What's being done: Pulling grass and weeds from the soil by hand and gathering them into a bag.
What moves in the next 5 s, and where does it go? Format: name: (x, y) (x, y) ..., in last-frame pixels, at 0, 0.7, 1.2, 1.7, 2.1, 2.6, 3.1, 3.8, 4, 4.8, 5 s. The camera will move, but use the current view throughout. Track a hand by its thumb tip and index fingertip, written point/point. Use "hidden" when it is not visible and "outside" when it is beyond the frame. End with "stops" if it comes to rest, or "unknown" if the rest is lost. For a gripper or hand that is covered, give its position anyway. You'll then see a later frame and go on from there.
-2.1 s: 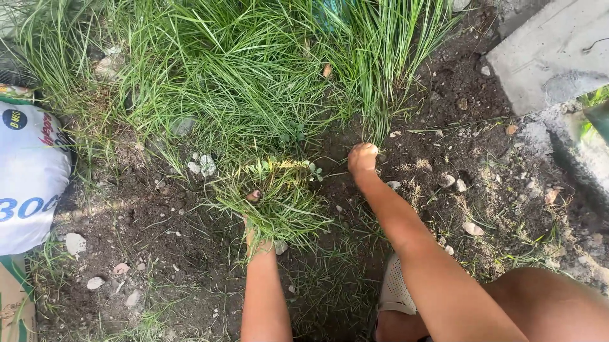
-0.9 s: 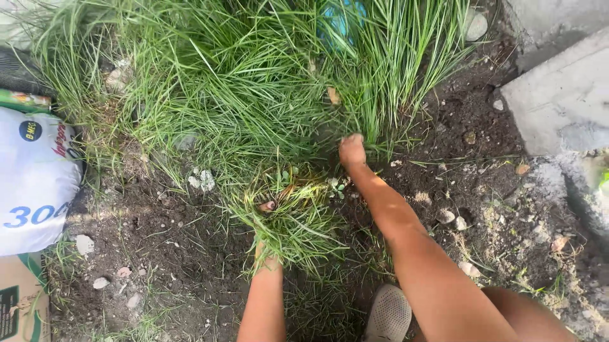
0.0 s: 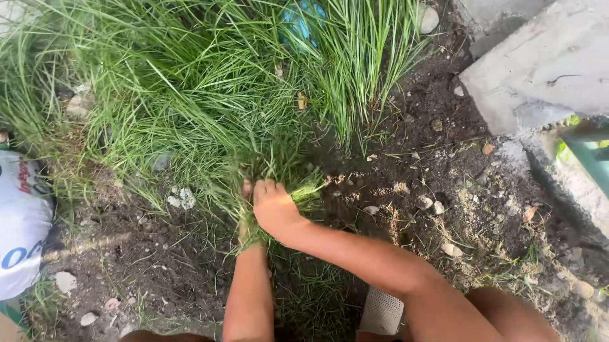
bunch of pulled grass and weeds: (271, 198) (291, 205) (289, 217) (289, 217) (292, 206) (296, 198) (221, 313) hidden hidden hidden hidden
left hand: (264, 188)/(269, 182) (259, 182)/(270, 177) (230, 215)/(239, 209) (216, 244)/(226, 238) (240, 200)/(249, 194) (256, 171)/(267, 165) (162, 197)/(194, 183) unknown
right hand: (266, 207)/(266, 189) (332, 146)/(329, 140) (333, 150)/(335, 124) (339, 150)/(341, 150) (342, 158)/(349, 160) (296, 127)/(309, 153) (244, 92)/(286, 129) unknown

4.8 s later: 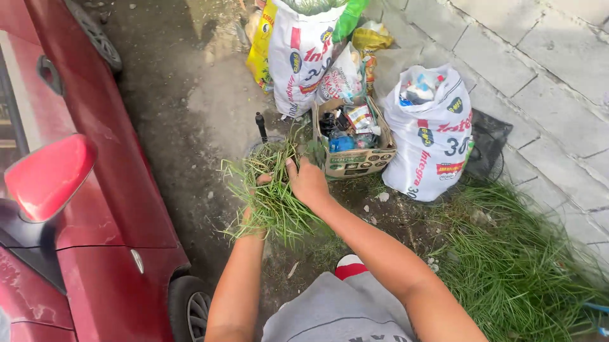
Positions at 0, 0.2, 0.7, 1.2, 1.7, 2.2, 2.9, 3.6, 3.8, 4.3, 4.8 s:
bunch of pulled grass and weeds: (271, 190) (246, 155) (180, 81) (156, 40) outside outside outside outside stops
left hand: (267, 176)/(278, 173) (245, 144)/(254, 141) (184, 87)/(190, 83) (166, 57)/(170, 56) (185, 15)/(189, 16) outside (300, 12)/(307, 6) (271, 7)/(281, 4) (264, 10)/(270, 11) (235, 44)/(244, 50) (231, 104)/(238, 112)
right hand: (289, 160)/(301, 169) (263, 126)/(277, 134) (193, 67)/(209, 75) (171, 24)/(186, 32) outside outside (301, 20)/(306, 19) (267, 1)/(273, 3) (258, 9)/(265, 11) (219, 50)/(223, 55) (216, 95)/(218, 102)

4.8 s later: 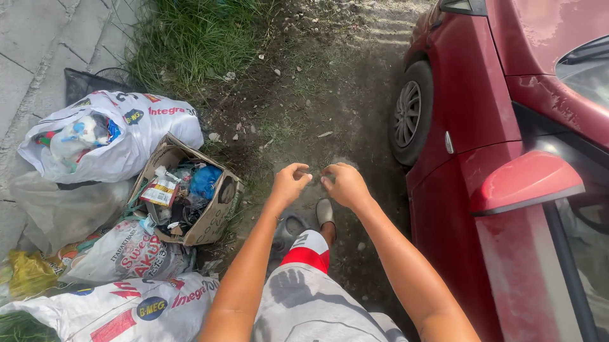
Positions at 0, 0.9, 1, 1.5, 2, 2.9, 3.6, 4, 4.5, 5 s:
left hand: (309, 177)/(307, 168) (332, 67)/(326, 67) (331, 57)/(325, 59) (320, 22)/(321, 28) (306, 3)/(305, 8) (300, 12)/(300, 15) (291, 26)/(290, 30) (273, 33)/(273, 36) (274, 34)/(275, 36) (277, 50)/(279, 52)
right hand: (323, 180)/(326, 172) (352, 52)/(355, 46) (345, 37)/(349, 22) outside outside outside (312, 4)/(312, 6) (312, 5)/(309, 6) (306, 20)/(308, 21) (301, 47)/(304, 48)

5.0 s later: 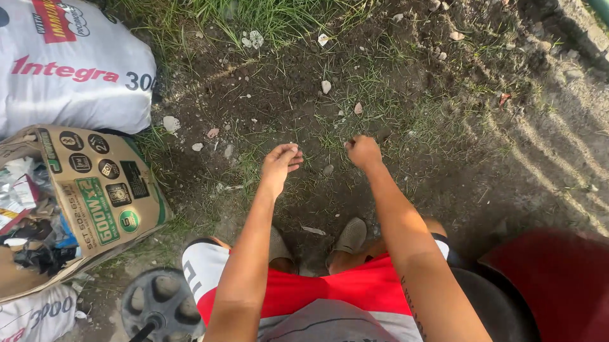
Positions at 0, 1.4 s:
left hand: (294, 148)/(297, 147) (298, 137)/(299, 136)
right hand: (347, 144)/(353, 144) (327, 129)/(334, 128)

